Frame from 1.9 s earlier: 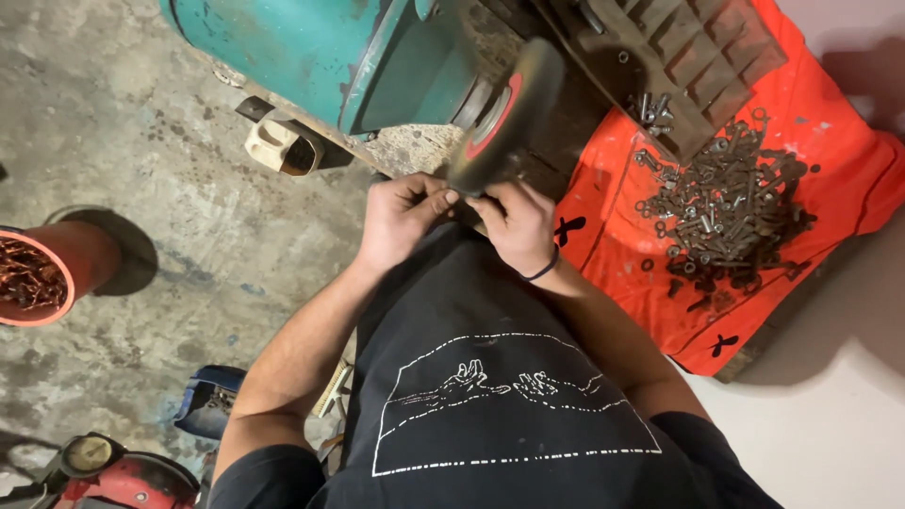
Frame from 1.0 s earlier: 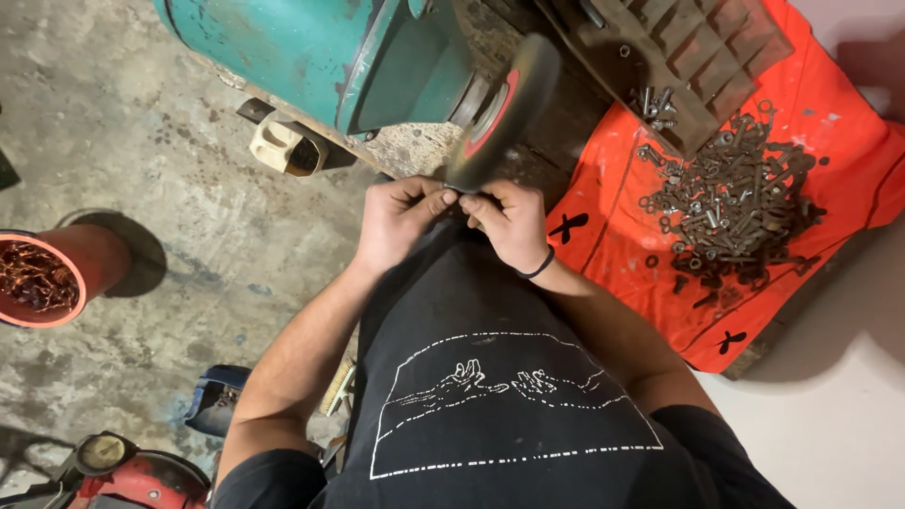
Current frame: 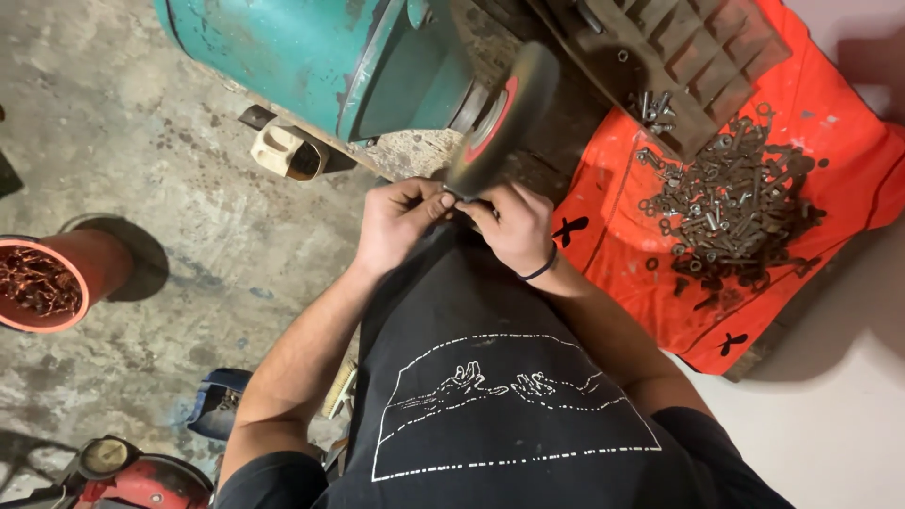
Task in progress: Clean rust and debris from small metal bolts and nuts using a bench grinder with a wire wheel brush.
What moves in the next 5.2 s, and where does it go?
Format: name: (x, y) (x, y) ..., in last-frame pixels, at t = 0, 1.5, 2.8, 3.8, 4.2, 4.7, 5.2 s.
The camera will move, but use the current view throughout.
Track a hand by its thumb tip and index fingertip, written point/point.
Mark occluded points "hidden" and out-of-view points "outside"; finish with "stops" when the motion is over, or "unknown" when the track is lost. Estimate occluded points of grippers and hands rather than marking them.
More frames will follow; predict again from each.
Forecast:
short steel bolt: (457, 195) (462, 194) (457, 209) (458, 218) (570, 195) hidden hidden
left hand: (447, 198)/(444, 206) (453, 195)/(449, 189) (450, 214)/(453, 214) (456, 222)/(453, 224) (559, 198)/(561, 196) (584, 112)/(573, 114) (579, 291)/(585, 272)
right hand: (460, 198)/(471, 190) (465, 198)/(450, 207) (462, 212)/(448, 222) (458, 228)/(457, 246) (575, 248)/(567, 241) (654, 252)/(648, 247) (651, 207)/(640, 191)

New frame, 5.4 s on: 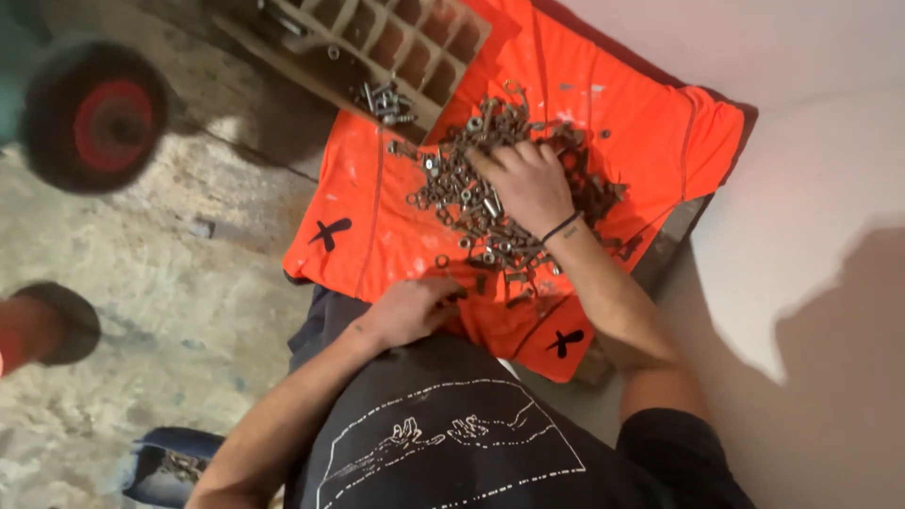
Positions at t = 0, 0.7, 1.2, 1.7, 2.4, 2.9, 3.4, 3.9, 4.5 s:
long rusty bolt: hidden (356, 206) (296, 276) (271, 243) (257, 218) (250, 210) (245, 211) (257, 207) (262, 212)
left hand: (452, 313)/(461, 290) (318, 244)/(323, 216) (272, 289)/(273, 275) (239, 253)/(238, 251) (228, 225)/(228, 223) (221, 213)/(219, 213) (216, 214)/(216, 215) (231, 214)/(234, 218) (242, 212)/(248, 218)
right hand: (497, 173)/(470, 150) (376, 210)/(363, 169) (320, 277)/(313, 257) (294, 247)/(300, 248) (279, 225)/(289, 221) (272, 217)/(280, 216) (264, 218)/(271, 217) (281, 214)/(285, 214) (276, 219)/(279, 219)

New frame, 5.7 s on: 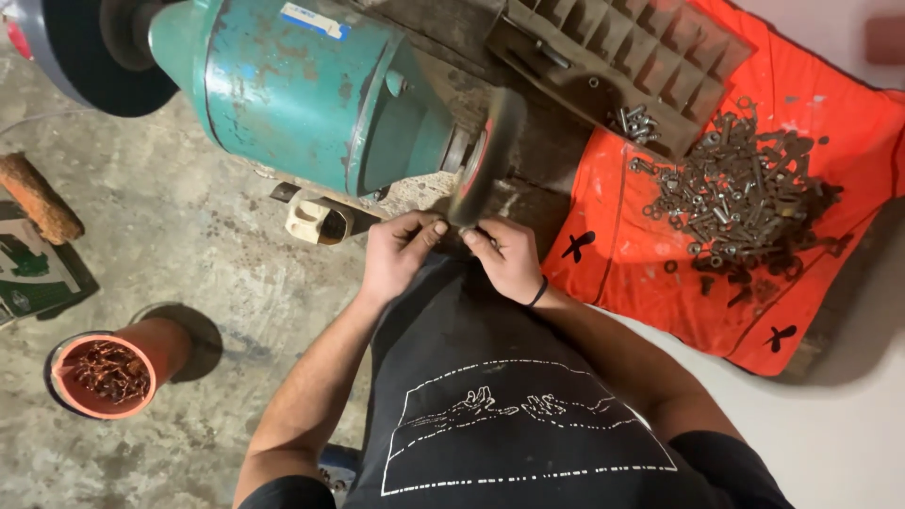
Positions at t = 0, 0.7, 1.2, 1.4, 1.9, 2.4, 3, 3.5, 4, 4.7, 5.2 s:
left hand: (441, 226)/(443, 223) (447, 226)/(446, 228) (441, 227)/(441, 227) (448, 228)/(447, 227) (439, 223)/(442, 225) (439, 225)/(442, 230) (446, 229)/(452, 231) (446, 225)/(452, 225) (459, 229)/(461, 235) stops

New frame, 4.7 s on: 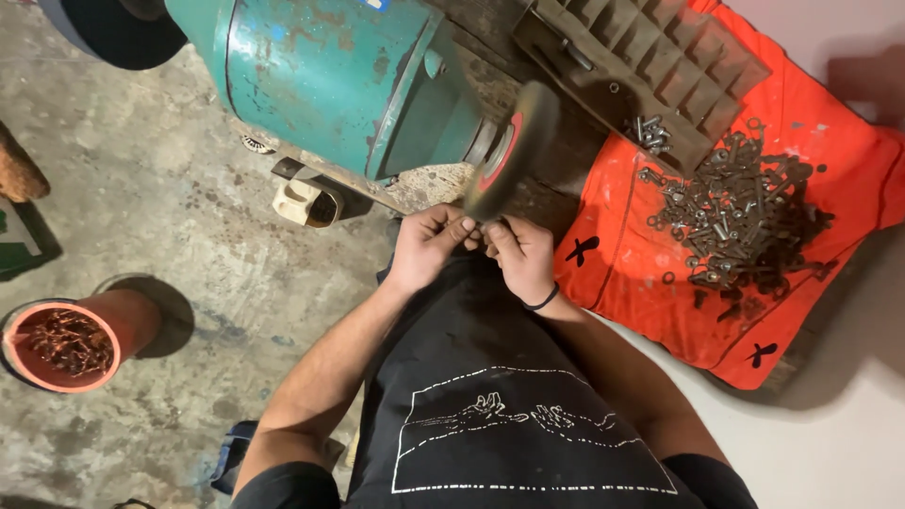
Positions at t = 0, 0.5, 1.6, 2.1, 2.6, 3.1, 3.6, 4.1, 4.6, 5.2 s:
right hand: (493, 224)/(485, 230) (491, 224)/(486, 229) (485, 230)/(482, 238) (481, 227)/(480, 231) (496, 225)/(495, 221) (484, 230)/(481, 232) (479, 228)/(478, 228) (486, 229)/(484, 219) (489, 225)/(488, 223) (472, 240)/(475, 224)

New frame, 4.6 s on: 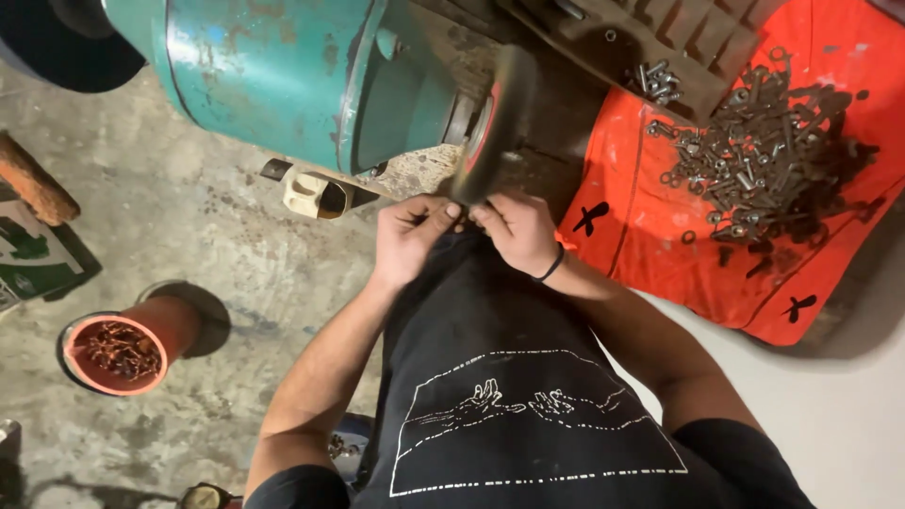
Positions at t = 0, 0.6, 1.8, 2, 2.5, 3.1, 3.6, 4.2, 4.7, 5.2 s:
right hand: (478, 203)/(478, 201) (463, 221)/(464, 204) (472, 209)/(470, 206) (480, 209)/(478, 204) (472, 210)/(470, 201) (474, 210)/(475, 201) (477, 216)/(474, 215) (481, 213)/(475, 228) (485, 204)/(473, 223) (479, 202)/(482, 229)

